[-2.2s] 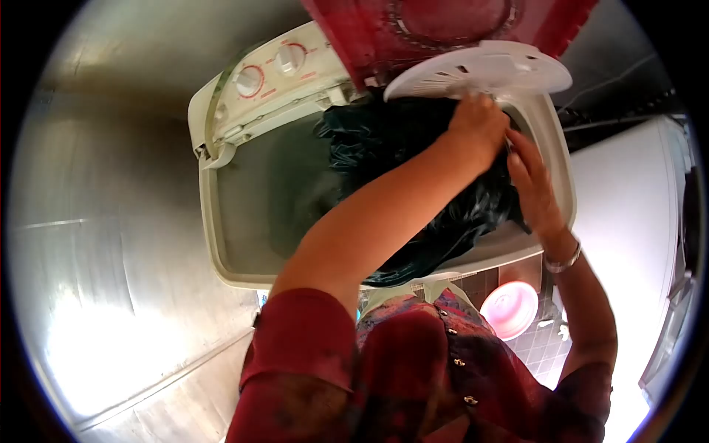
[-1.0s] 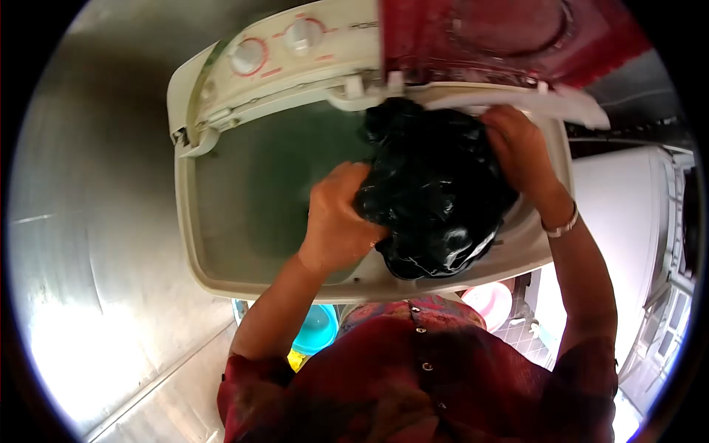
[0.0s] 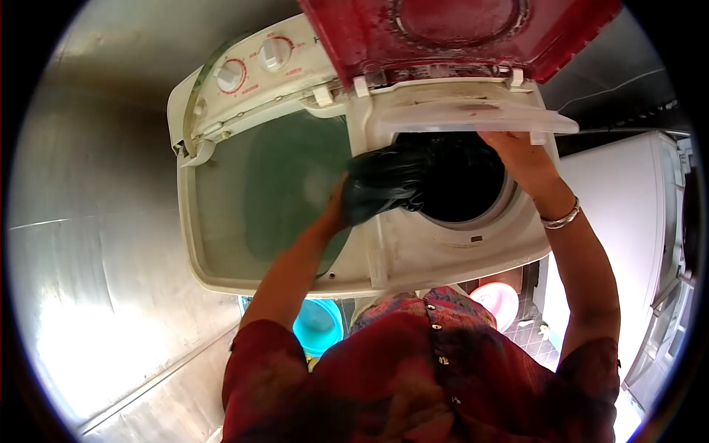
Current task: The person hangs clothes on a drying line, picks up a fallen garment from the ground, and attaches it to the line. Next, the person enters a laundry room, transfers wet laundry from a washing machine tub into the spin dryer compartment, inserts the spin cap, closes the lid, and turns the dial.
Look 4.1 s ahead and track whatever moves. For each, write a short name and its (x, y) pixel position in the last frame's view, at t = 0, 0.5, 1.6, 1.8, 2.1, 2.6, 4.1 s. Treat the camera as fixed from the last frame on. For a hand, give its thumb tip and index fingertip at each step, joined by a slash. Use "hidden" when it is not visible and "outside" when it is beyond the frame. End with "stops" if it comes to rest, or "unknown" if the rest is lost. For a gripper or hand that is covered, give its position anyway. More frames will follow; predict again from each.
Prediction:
dark green wet garment: (390, 183) (403, 169) (445, 181) (447, 185) (470, 202) (453, 209) hidden
white slotted inner spin cover: (471, 117) (482, 94) (479, 121) (472, 73) (476, 99) (473, 115) (473, 166)
left hand: (378, 204)/(372, 178) (385, 154)/(383, 137) (423, 191)/(420, 133) (408, 159)/(401, 97) (391, 176)/(401, 125) (401, 195)/(401, 137) (386, 234)/(387, 194)
right hand: (479, 125)/(474, 109) (491, 109)/(482, 108) (473, 185)/(444, 151) (458, 182)/(425, 153) (437, 173)/(419, 154) (423, 207)/(398, 193) (468, 206)/(463, 186)

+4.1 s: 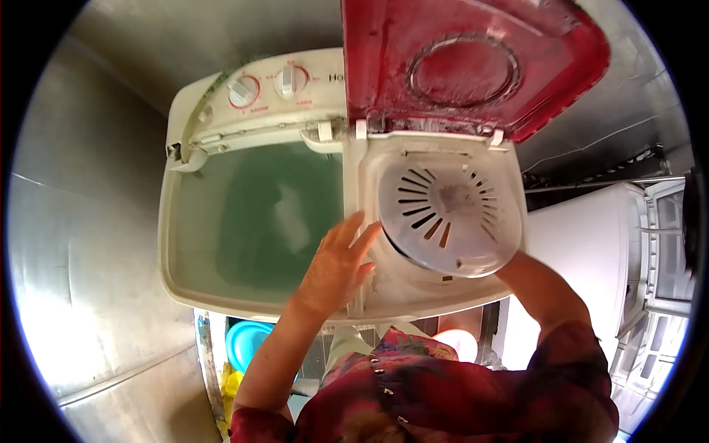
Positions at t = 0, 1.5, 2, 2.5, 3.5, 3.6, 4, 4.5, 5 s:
left hand: (371, 264)/(377, 227) (285, 275)/(281, 278) (277, 277)/(275, 278) (281, 277)/(280, 279) (226, 282)/(228, 280) (231, 281)/(232, 282) stops
right hand: (442, 249)/(438, 230) (580, 40)/(586, 36) (572, 40)/(578, 34) (516, 40)/(514, 16) (471, 79)/(464, 75) (472, 83)/(465, 80) (472, 85)/(468, 78) (475, 86)/(471, 77) (472, 96)/(469, 77)

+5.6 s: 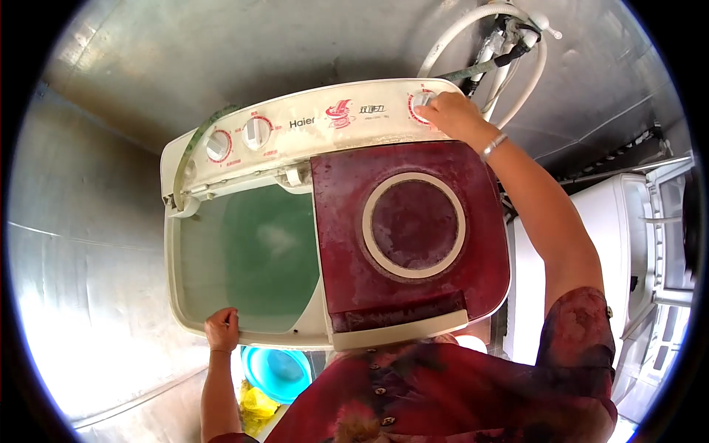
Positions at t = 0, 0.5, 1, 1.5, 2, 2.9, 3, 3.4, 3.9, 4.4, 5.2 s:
white faucet handle: (551, 29) (551, 29) (551, 29) (551, 29) (543, 22) (526, 32) (526, 32) (526, 32) (526, 32) hidden hidden
left hand: (232, 313)/(233, 311) (232, 313)/(233, 310) (232, 314)/(233, 311) (231, 313)/(233, 311) (230, 314)/(231, 312) (233, 314)/(234, 313) (234, 315)/(235, 315) (234, 321)/(233, 324) (199, 211)/(197, 194) (223, 140)/(218, 140) (234, 332)/(234, 323)
right hand: (419, 112)/(436, 117) (415, 105)/(436, 103) (425, 112)/(430, 100) (433, 109)/(434, 96) (553, 26)/(554, 25) (511, 262)/(514, 249) (486, 288)/(490, 275) (349, 350)/(347, 340) (337, 338)/(355, 320) (342, 337)/(359, 320) (346, 340)/(360, 324)

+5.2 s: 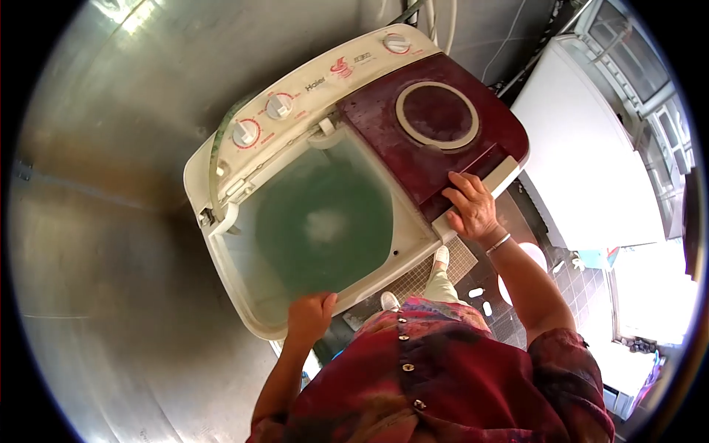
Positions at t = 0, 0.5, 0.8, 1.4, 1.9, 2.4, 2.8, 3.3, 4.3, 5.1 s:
left hand: (333, 298)/(327, 291) (332, 295)/(331, 296) (333, 295)/(331, 296) (331, 293)/(330, 295) (333, 292)/(331, 294) (329, 293)/(325, 297) (323, 288)/(315, 291) (462, 334)/(470, 325) (547, 256)/(544, 251) (571, 348)/(568, 345)
right hand: (448, 212)/(449, 191) (448, 211)/(450, 192) (446, 211)/(448, 192) (445, 210)/(447, 191) (446, 210)/(448, 191) (451, 215)/(457, 198) (482, 290)/(483, 282) (557, 407)/(553, 407) (482, 412)/(478, 410) outside/(513, 442)

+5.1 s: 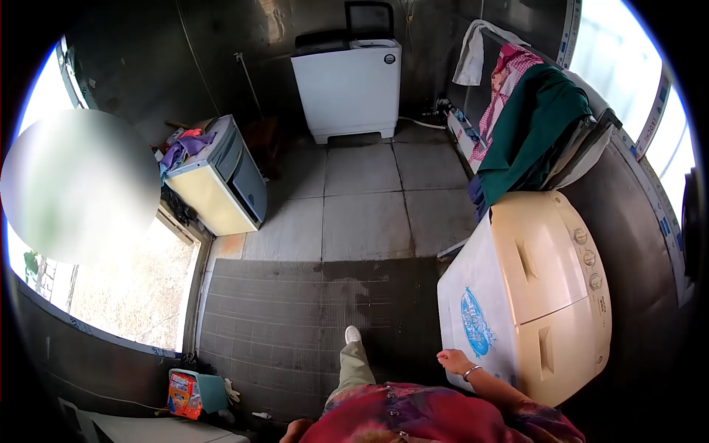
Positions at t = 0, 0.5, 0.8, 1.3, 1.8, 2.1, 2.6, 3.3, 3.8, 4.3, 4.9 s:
black-framed glass spin dryer lid: (369, 19) (369, 19) (369, 19) (369, 19) (369, 19) (369, 19) (369, 19) (366, 24) (368, 26) (372, 50) (374, 52)
left hand: (307, 422)/(308, 422) (289, 273)/(289, 275) (315, 239)/(315, 242) (330, 188)/(330, 192) (360, 105)/(360, 107) (368, 88)/(368, 89) (351, 46)/(351, 44) (349, 47)/(349, 46) (349, 44)/(348, 45) (346, 41)/(341, 42) (361, 40)/(358, 40)
right hand: (440, 360)/(439, 358) (439, 289)/(439, 293) (442, 262)/(445, 260) (432, 178)/(432, 181) (435, 133)/(435, 135) (434, 110)/(434, 112) (405, 31)/(405, 30) (372, 2)/(375, 2) (382, 12)/(384, 11) (379, 43)/(376, 43) (386, 33)/(382, 31)

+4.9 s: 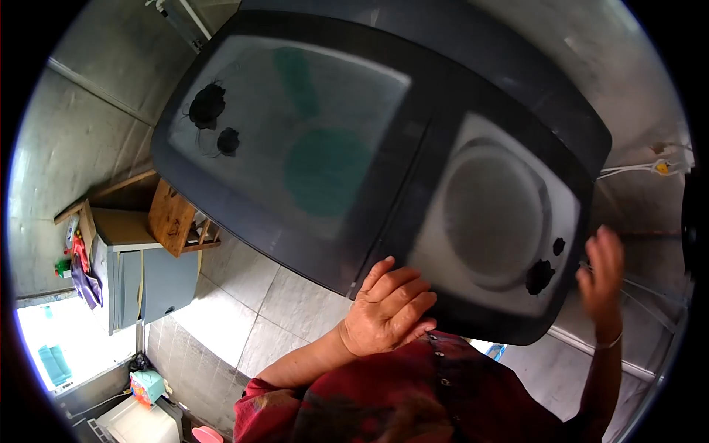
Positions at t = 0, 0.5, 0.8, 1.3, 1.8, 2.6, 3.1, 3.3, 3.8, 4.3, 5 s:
left hand: (432, 321)/(427, 298) (485, 306)/(492, 285) (483, 303)/(487, 290) (481, 300)/(486, 289) (479, 302)/(485, 292) (478, 298)/(483, 289) (476, 298)/(482, 288) (477, 299)/(482, 291) (476, 301)/(481, 292) (475, 298)/(481, 290) outside

